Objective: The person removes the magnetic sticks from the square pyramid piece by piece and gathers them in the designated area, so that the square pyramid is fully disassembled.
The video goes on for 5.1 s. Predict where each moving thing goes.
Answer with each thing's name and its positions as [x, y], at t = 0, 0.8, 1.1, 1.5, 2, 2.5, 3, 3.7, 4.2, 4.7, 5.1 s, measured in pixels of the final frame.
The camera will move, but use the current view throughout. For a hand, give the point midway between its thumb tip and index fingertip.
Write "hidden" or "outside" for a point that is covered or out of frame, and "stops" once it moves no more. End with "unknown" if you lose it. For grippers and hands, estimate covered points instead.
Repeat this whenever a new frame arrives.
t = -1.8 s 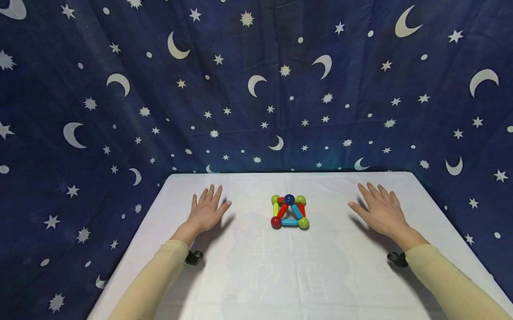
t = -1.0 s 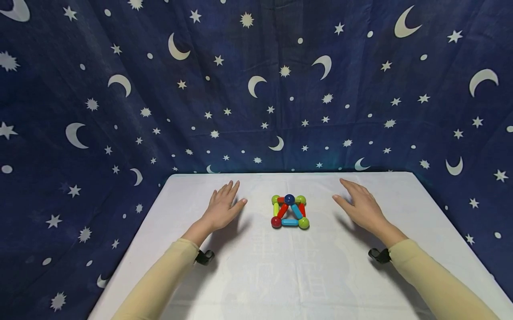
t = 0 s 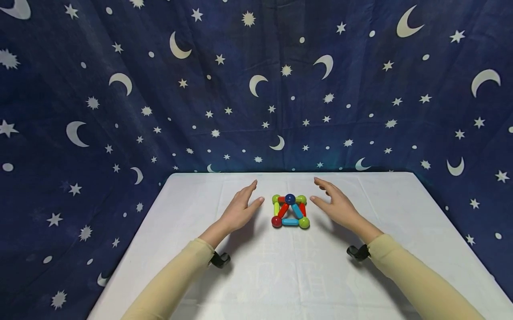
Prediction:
red magnetic stick: [283, 211] [283, 211] [283, 210] [284, 209] [284, 207] [282, 208] [278, 211] [278, 209] [271, 211] [270, 212] [270, 206]
light blue magnetic stick: [297, 212] [297, 212] [297, 212] [297, 212] [297, 213] [295, 214] [292, 218] [292, 218] [291, 218] [291, 218] [286, 219]
left hand: [261, 190] [278, 202] [282, 204] [287, 205] [289, 206] [287, 208] [285, 211] [285, 210] [276, 208] [274, 218] [271, 213]
right hand: [315, 188] [297, 194] [294, 196] [293, 198] [292, 199] [290, 200] [288, 204] stops

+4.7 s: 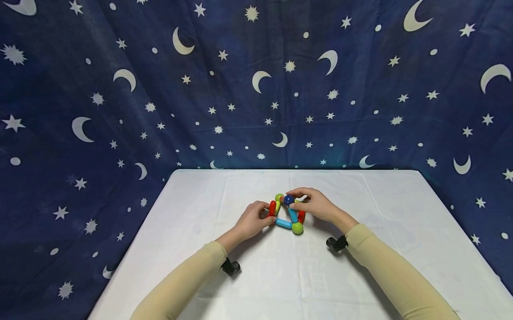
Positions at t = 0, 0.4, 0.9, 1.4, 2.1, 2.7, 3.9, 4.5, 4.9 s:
red magnetic stick: [273, 209] [272, 203] [279, 196] [278, 195] [279, 194] [279, 194] [280, 195] [287, 192] [296, 192]
light blue magnetic stick: [293, 215] [288, 216] [281, 214] [282, 211] [282, 211] [282, 212] [275, 212] [270, 205] [274, 195]
left hand: [276, 215] [273, 210] [274, 202] [287, 208] [288, 210] [287, 210] [278, 217] [272, 215] [272, 204]

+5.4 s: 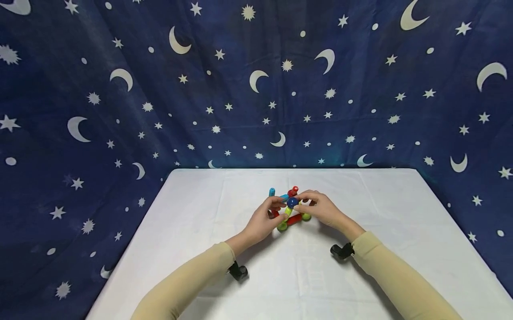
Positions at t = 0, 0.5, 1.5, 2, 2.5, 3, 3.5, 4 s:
dark blue magnetic ball: [293, 203] [292, 202] [302, 195] [306, 195] [314, 194] [318, 196] stops
left hand: [287, 208] [290, 207] [279, 203] [289, 205] [311, 199] [317, 200] stops
right hand: [296, 204] [295, 204] [306, 198] [309, 198] [318, 197] stops

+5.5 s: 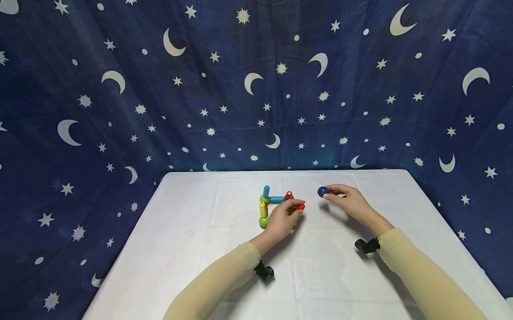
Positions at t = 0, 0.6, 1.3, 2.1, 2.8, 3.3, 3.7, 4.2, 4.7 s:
left hand: [306, 207] [302, 210] [300, 211] [298, 212] [293, 221] [291, 224] [291, 221] [290, 215] [289, 215]
right hand: [327, 192] [329, 190] [325, 192] [325, 191] [328, 185] [303, 214] [299, 217] [299, 209] [301, 206]

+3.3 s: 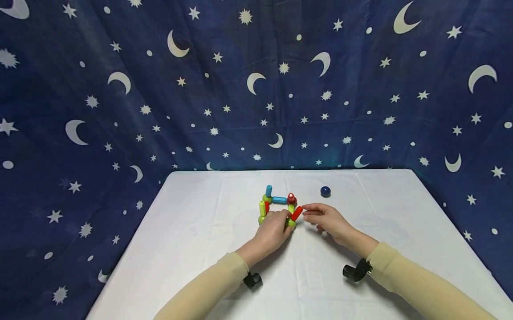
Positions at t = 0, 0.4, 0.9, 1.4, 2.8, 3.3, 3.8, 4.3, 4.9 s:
red magnetic stick: [297, 213] [299, 213] [298, 207] [298, 206] [306, 203] [334, 212] [330, 214] stops
red magnetic stick: [291, 196] [289, 194] [287, 189] [286, 188] [286, 189] [287, 190] [289, 192] [290, 194] [288, 207]
left hand: [293, 223] [294, 220] [293, 214] [291, 214] [292, 215] [292, 217] [291, 218] [291, 221] [279, 232]
right hand: [305, 213] [302, 216] [302, 208] [304, 206] [311, 201] [335, 210] [331, 212] [332, 207] [287, 206]

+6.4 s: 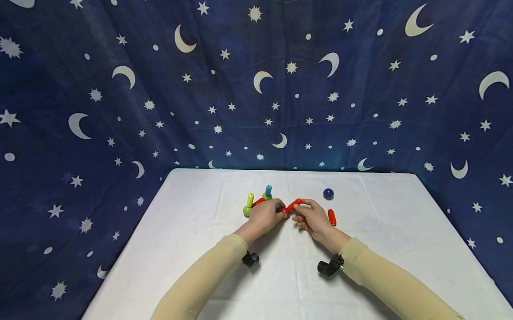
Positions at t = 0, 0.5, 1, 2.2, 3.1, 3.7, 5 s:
red magnetic stick: [293, 205] [293, 205] [302, 199] [344, 218] stops
light blue magnetic stick: [269, 191] [268, 190] [269, 191] [282, 198] [284, 206] [286, 204] [295, 203]
left hand: [287, 213] [287, 214] [286, 213] [281, 228] [270, 230] [272, 230] [288, 213]
right hand: [299, 204] [298, 204] [307, 198] [347, 216] [303, 203] [286, 204] [298, 202]

